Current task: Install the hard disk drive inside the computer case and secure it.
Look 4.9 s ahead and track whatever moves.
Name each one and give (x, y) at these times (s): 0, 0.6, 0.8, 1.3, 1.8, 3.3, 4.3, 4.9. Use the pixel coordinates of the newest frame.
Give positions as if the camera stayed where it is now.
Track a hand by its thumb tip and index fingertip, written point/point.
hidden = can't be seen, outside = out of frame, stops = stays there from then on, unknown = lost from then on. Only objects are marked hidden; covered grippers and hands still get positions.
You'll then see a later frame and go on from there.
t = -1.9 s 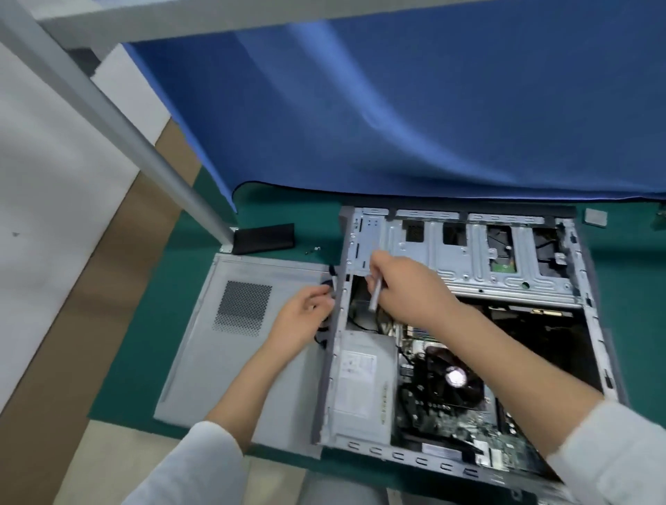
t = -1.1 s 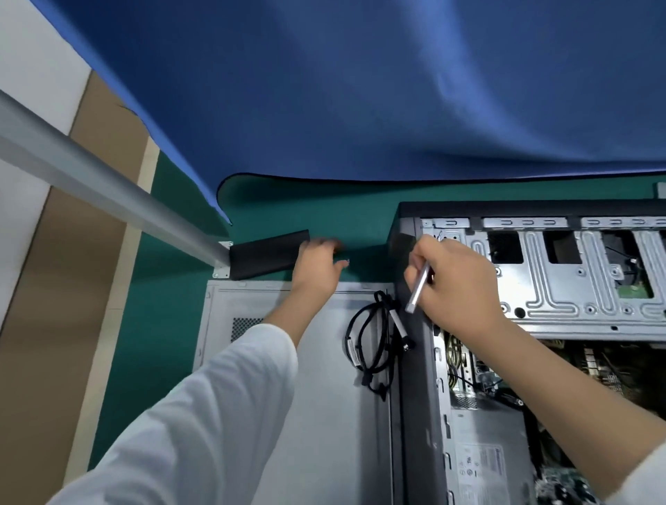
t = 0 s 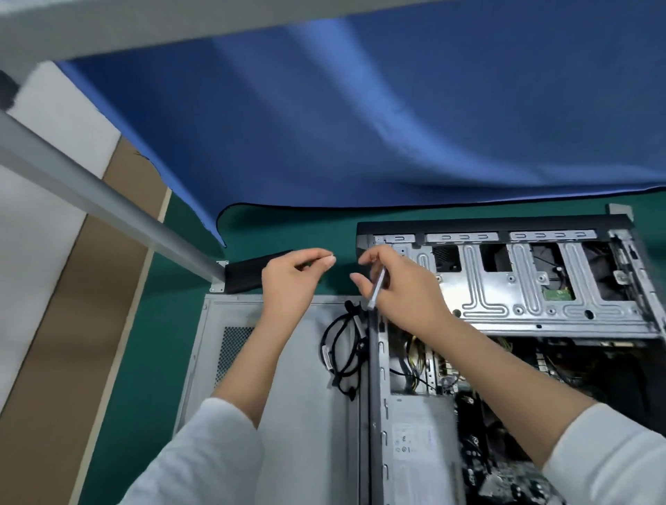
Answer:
slim silver screwdriver: (377, 288) (522, 333) (462, 314) (379, 284) (381, 285) (646, 349) (638, 368) outside
small silver screw: hidden hidden hidden (314, 283) hidden (591, 331) hidden (662, 370)
small silver screw: (333, 258) hidden hidden hidden (314, 324) hidden hidden hidden
left hand: (333, 257)/(335, 254) (380, 307)/(378, 301) (321, 328)/(319, 327) (311, 319)/(311, 321) (312, 280)/(309, 269) (591, 327)/(600, 320) (516, 296)/(512, 279) (646, 366)/outside
right hand: (353, 275)/(359, 267) (495, 314)/(492, 312) (446, 297)/(439, 298) (372, 263)/(372, 261) (373, 262)/(373, 261) (592, 322)/(588, 329) (618, 339)/(622, 345) (658, 370)/(653, 383)

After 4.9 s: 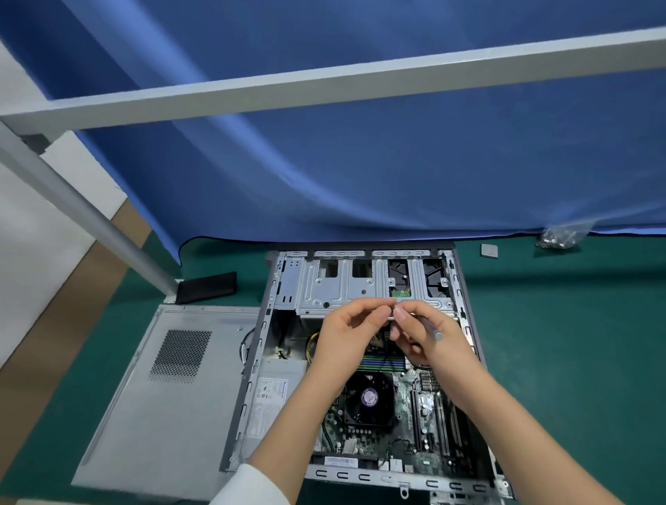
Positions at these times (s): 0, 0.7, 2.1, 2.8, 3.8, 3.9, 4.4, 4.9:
slim silver screwdriver: (427, 328) (425, 331) (412, 330) (465, 273) (458, 263) (457, 263) (453, 266) (445, 266)
small silver screw: (392, 309) (368, 323) (370, 334) (435, 284) (443, 278) (442, 278) (443, 280) hidden
left hand: (387, 308)/(399, 301) (369, 329)/(364, 322) (368, 333)/(372, 326) (360, 314)/(362, 301) (355, 314)/(365, 293) (354, 315)/(365, 293) (390, 331)/(388, 329) (426, 328)/(401, 332)
right hand: (392, 310)/(386, 317) (387, 325)/(392, 322) (400, 328)/(404, 332) (447, 275)/(456, 276) (447, 266)/(451, 264) (447, 266)/(451, 264) (456, 263)/(452, 264) (455, 261)/(454, 257)

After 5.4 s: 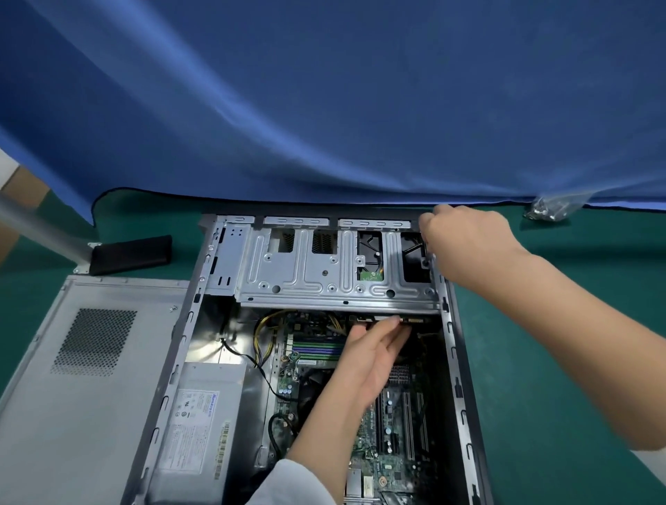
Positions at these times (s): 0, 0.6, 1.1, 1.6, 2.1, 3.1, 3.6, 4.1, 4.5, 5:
right hand: (441, 238)/(429, 227) (441, 241)/(449, 249) (440, 239)/(439, 236) (449, 239)/(444, 234) (445, 240)/(441, 238) (431, 239)/(454, 244) (426, 239)/(438, 240) (435, 240)/(445, 244) (438, 239)/(439, 234) (436, 239)/(447, 235)

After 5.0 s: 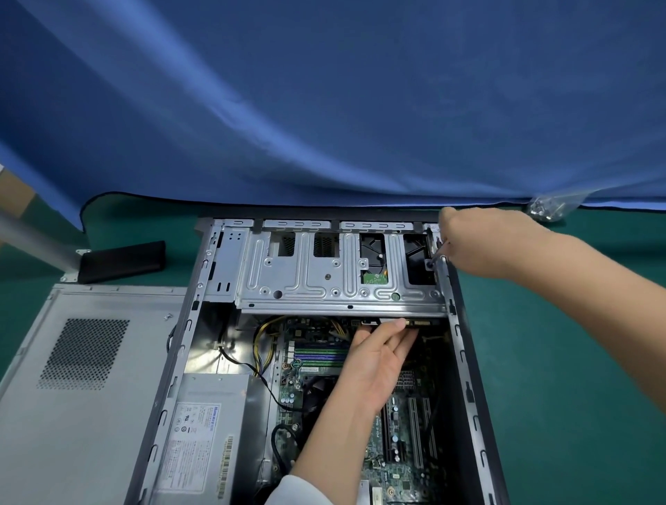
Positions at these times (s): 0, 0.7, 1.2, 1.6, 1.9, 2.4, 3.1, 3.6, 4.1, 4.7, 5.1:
slim silver screwdriver: (433, 245) (423, 248) (426, 248) (428, 247) (423, 250) (423, 270) (423, 274) (421, 288) (408, 316) (401, 332) (394, 325)
small silver screw: (328, 276) (328, 276) (328, 276) (328, 276) (328, 276) (328, 276) (331, 272) (347, 277) (345, 302) (344, 322) (342, 328)
left hand: (408, 323)/(385, 313) (408, 323)/(387, 312) (407, 322)/(385, 310) (407, 323)/(384, 311) (408, 322)/(389, 309) (395, 326)/(386, 322) (329, 272)/(330, 270) (340, 276)/(345, 270) (339, 298)/(343, 295) (337, 320)/(342, 322) (334, 312)/(341, 314)
right hand: (441, 240)/(453, 236) (440, 240)/(446, 239) (455, 238)/(456, 243) (442, 241)/(460, 247) (444, 246)/(448, 247) (417, 264)/(409, 268) (421, 271)/(413, 275) (408, 285)/(408, 284) (394, 319)/(396, 312) (389, 334)/(387, 329) (382, 327)/(381, 326)

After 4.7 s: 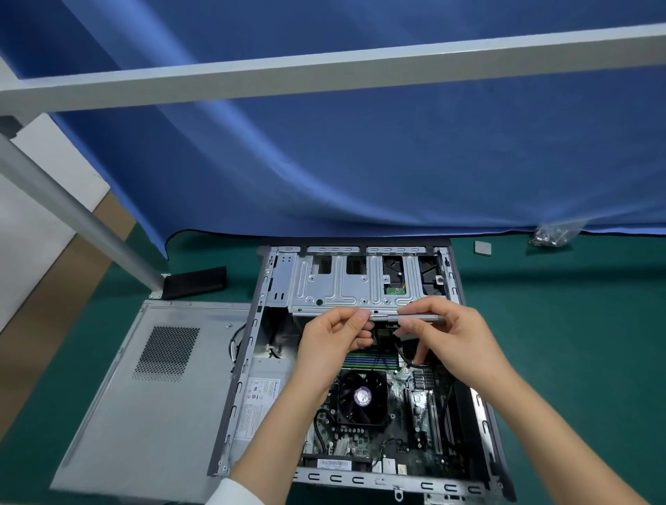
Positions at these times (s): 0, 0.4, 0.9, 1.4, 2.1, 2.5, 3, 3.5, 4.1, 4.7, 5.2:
slim silver screwdriver: (410, 318) (405, 314) (396, 282) (390, 286) (386, 290) stops
small silver screw: (370, 317) (369, 319) (388, 295) (386, 298) stops
left hand: (365, 314)/(368, 316) (363, 308)/(368, 312) (382, 305)/(378, 317) (385, 312)/(387, 323) stops
right hand: (402, 319)/(400, 315) (397, 316)/(396, 313) (400, 275)/(389, 278) (397, 275)/(384, 279) (382, 280)/(385, 278) (385, 276)/(388, 270) (380, 278)/(392, 273) (391, 274)/(384, 265) (379, 278)/(387, 273) (376, 273)/(397, 272) (379, 272)/(402, 274)

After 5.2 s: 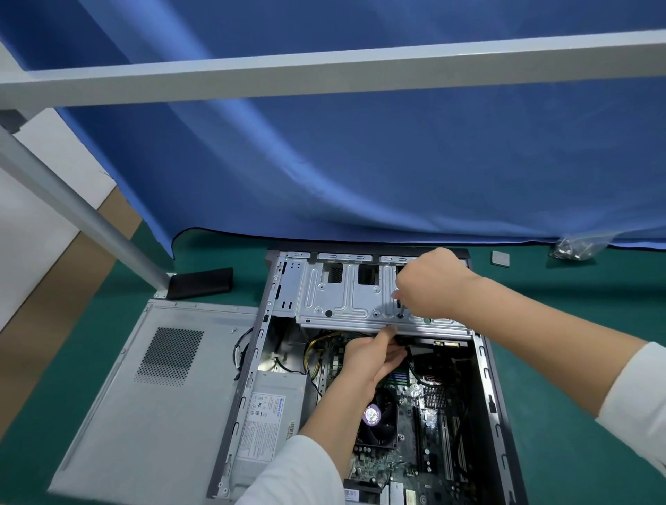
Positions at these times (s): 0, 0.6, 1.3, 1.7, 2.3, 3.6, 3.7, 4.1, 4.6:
slim silver screwdriver: (401, 305) (402, 306) (400, 310) (401, 305) (405, 306) (186, 375) (194, 372) (217, 365) hidden
left hand: (395, 327)/(398, 339) (397, 327)/(398, 339) (395, 327)/(397, 341) (396, 326)/(398, 340) (396, 327)/(399, 340) (197, 364)/(187, 378) (207, 365)/(189, 378) (224, 368)/(210, 368) (244, 338)/(241, 328)
right hand: (394, 286)/(419, 290) (394, 289)/(413, 289) (399, 289)/(409, 290) (411, 288)/(414, 292) (406, 289)/(424, 294) (268, 309)/(276, 290) stops

